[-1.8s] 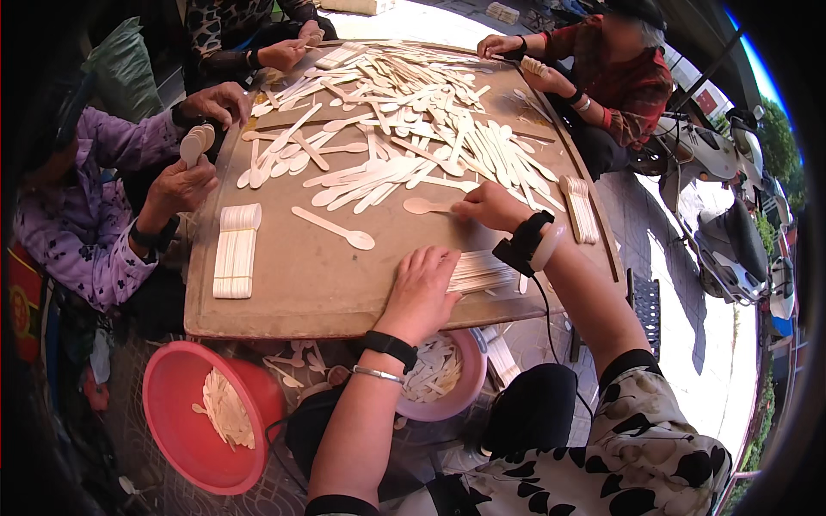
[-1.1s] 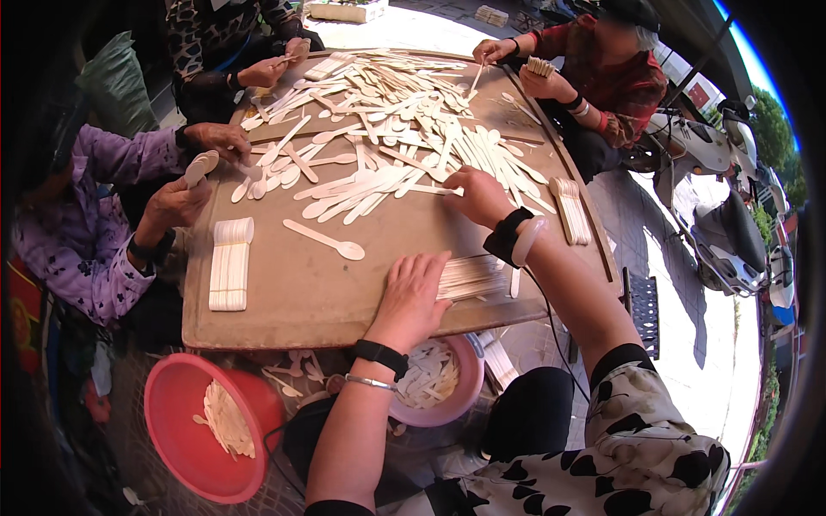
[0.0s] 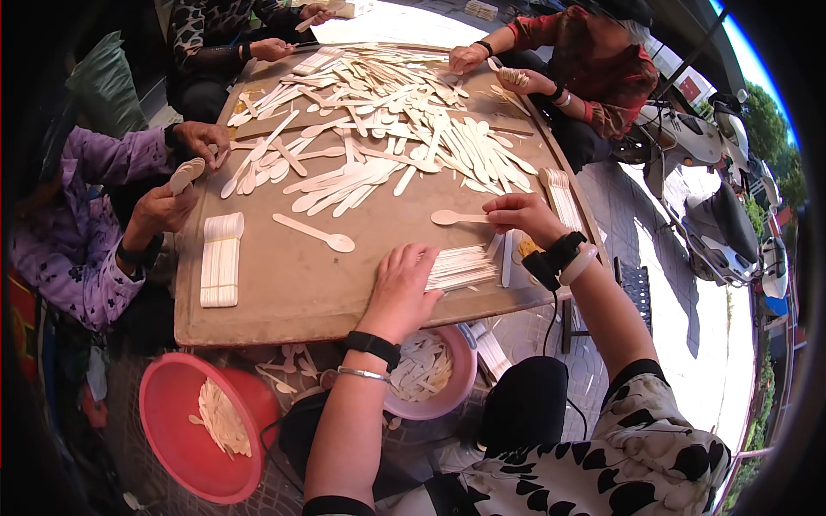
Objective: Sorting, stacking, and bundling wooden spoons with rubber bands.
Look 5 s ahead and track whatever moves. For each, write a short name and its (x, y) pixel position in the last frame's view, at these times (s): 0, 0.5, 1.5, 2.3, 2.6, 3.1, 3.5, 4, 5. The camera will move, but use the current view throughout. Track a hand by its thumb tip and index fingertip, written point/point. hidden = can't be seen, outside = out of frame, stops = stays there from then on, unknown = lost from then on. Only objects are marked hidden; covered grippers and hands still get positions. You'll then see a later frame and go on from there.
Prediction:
wooden spoon: hidden (454, 168) (441, 235) hidden hidden hidden hidden hidden hidden
wooden spoon: hidden hidden hidden (445, 174) (425, 206) hidden hidden hidden hidden
wooden spoon: (403, 160) (403, 160) (403, 160) (403, 160) (403, 160) (396, 158) (411, 150) (441, 210) (444, 234)
right hand: (490, 215)/(484, 209) (461, 183)/(462, 178) (473, 223)/(469, 218) (455, 159)/(459, 159) (453, 209)/(453, 207) (418, 166)/(421, 162) (418, 165)/(420, 165) (473, 199)/(470, 196) (467, 227)/(458, 229)

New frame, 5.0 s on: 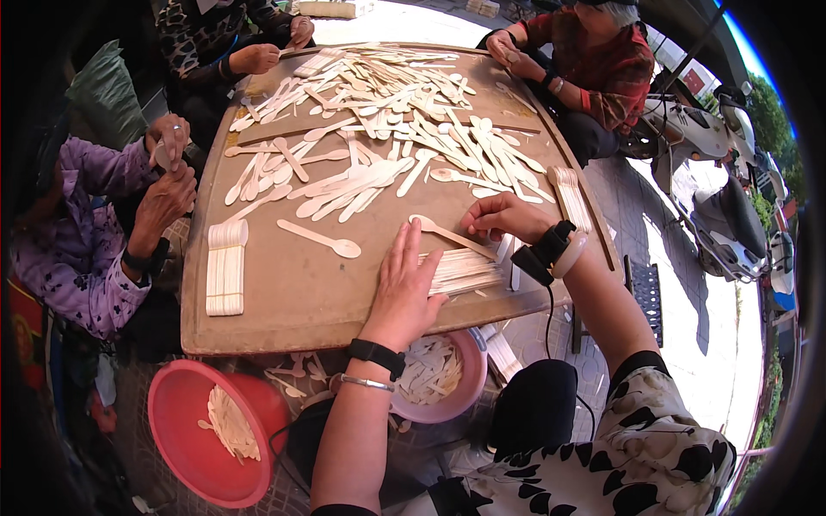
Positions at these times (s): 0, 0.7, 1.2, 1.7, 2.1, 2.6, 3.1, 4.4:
wooden spoon: (452, 236) (439, 252) hidden hidden hidden hidden hidden hidden
wooden spoon: (462, 179) (462, 179) (458, 177) (436, 184) (439, 192) (311, 284) (164, 412) hidden
right hand: (475, 227)/(466, 230) (458, 248)/(450, 247) (473, 183)/(473, 176) (460, 182)/(459, 178) (457, 198)/(455, 195) (428, 194)/(439, 185) (178, 352)/(187, 331) (492, 171)/(491, 168)

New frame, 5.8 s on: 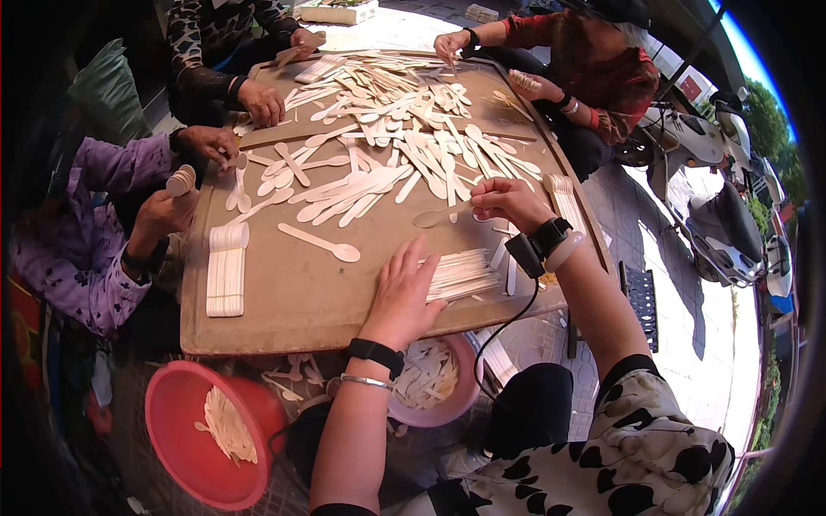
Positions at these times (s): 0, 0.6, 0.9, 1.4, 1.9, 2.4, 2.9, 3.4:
wooden spoon: hidden (456, 176) (440, 191) (442, 248) hidden hidden hidden hidden
wooden spoon: hidden hidden hidden hidden (443, 180) (459, 209) (433, 246) hidden
left hand: (440, 303)/(436, 256) (440, 301)/(433, 254) (441, 302)/(435, 257) (440, 301)/(433, 255) (440, 301)/(431, 251) (440, 302)/(430, 253) (437, 298)/(427, 248) (431, 297)/(418, 242)
right hand: (477, 199)/(475, 196) (454, 198)/(464, 196) (469, 206)/(464, 205) (462, 236)/(455, 242) (462, 186)/(464, 182) (478, 194)/(475, 192) (461, 248)/(451, 246) (474, 217)/(449, 220)

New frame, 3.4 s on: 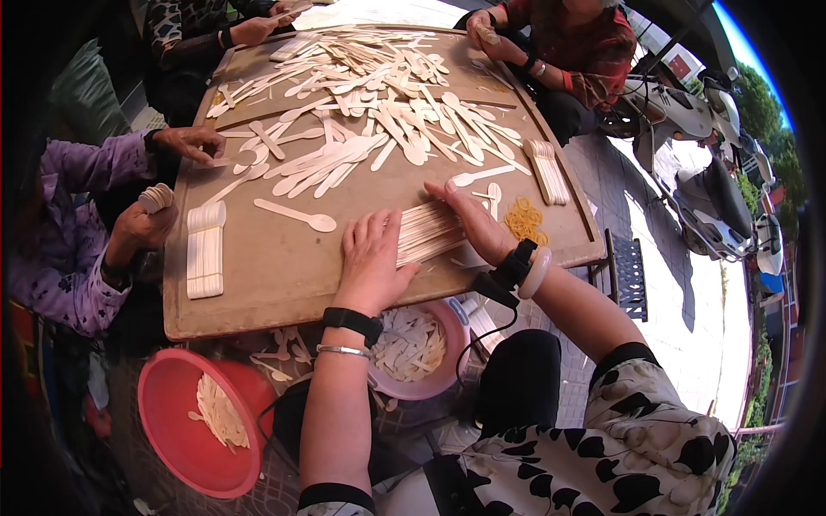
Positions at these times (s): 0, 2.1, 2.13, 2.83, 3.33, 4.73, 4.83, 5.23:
yellow rubber band: hidden (516, 216) (517, 214) (530, 200) hidden hidden hidden hidden
left hand: (412, 265)/(396, 209) (409, 264)/(416, 221) (409, 264)/(416, 222) (415, 262)/(422, 225) (411, 258)/(418, 223) (414, 253)/(421, 220) stops
right hand: (452, 182)/(428, 187) (521, 219)/(523, 216) (522, 218)/(523, 215) (535, 201)/(532, 199) (557, 331)/(561, 325) outside outside outside

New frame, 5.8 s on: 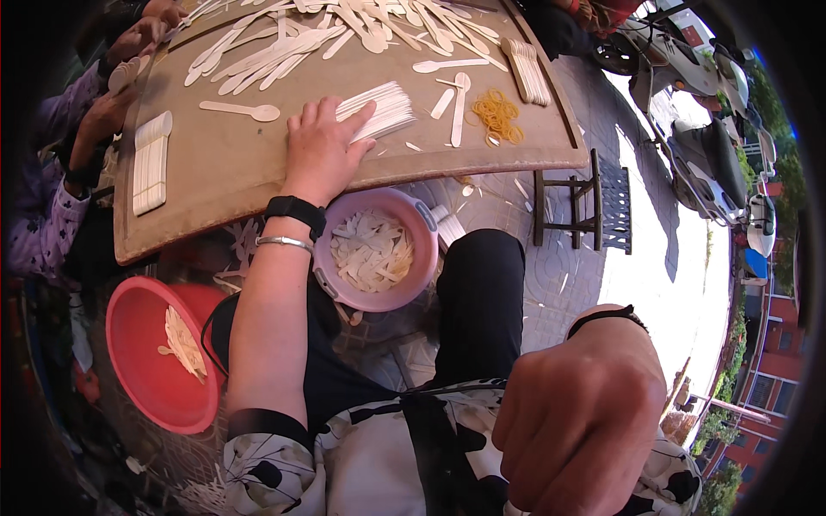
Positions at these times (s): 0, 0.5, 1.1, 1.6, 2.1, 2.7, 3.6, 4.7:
stack of wooden spoons: (370, 114) (370, 114) (381, 111) (355, 79) (352, 68) (386, 100) (356, 95) (369, 112)
yellow rubber band: hidden (476, 107) (428, 112) (374, 120) (354, 65) (399, 91) hidden hidden
left hand: (370, 139)/(377, 104) (371, 148)/(382, 106) (374, 151)/(391, 99) (367, 113)/(343, 60) (355, 108)/(334, 58) (381, 142)/(389, 91) (338, 79)/(343, 72) (355, 120)/(354, 116)
right hand: outside (464, 128)/(466, 119) (422, 122)/(429, 126) (389, 152)/(383, 148) (438, 53)/(402, 54) (398, 42)/(394, 70) (370, 72)/(361, 63) (378, 123)/(369, 110)

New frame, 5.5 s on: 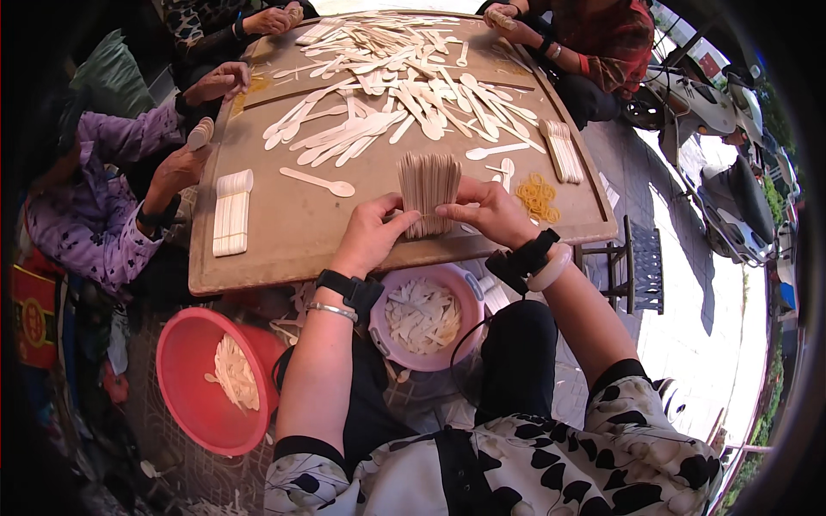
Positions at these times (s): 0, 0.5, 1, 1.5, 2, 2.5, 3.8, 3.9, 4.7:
stack of wooden spoons: (427, 195) (396, 172) (390, 184) (397, 175) (413, 175) (400, 159) (433, 187) (424, 175) (409, 188)
yellow rubber band: hidden (391, 178) (388, 183) (401, 179) (413, 175) hidden hidden hidden (415, 184)
left hand: (414, 214)/(414, 204) (389, 178)/(367, 150) (393, 211)/(364, 171) (395, 184)/(375, 165) (414, 211)/(390, 163) (413, 164)/(406, 159) (429, 179)/(426, 163) (420, 168)/(416, 148) (412, 216)/(399, 168)
right hand: (444, 211)/(435, 199) (451, 192)/(457, 183) (401, 197)/(395, 153) (430, 178)/(425, 159) (423, 201)/(424, 150) (416, 190)/(423, 133) (385, 156)/(377, 120) (409, 145)/(405, 134) (428, 199)/(422, 153)

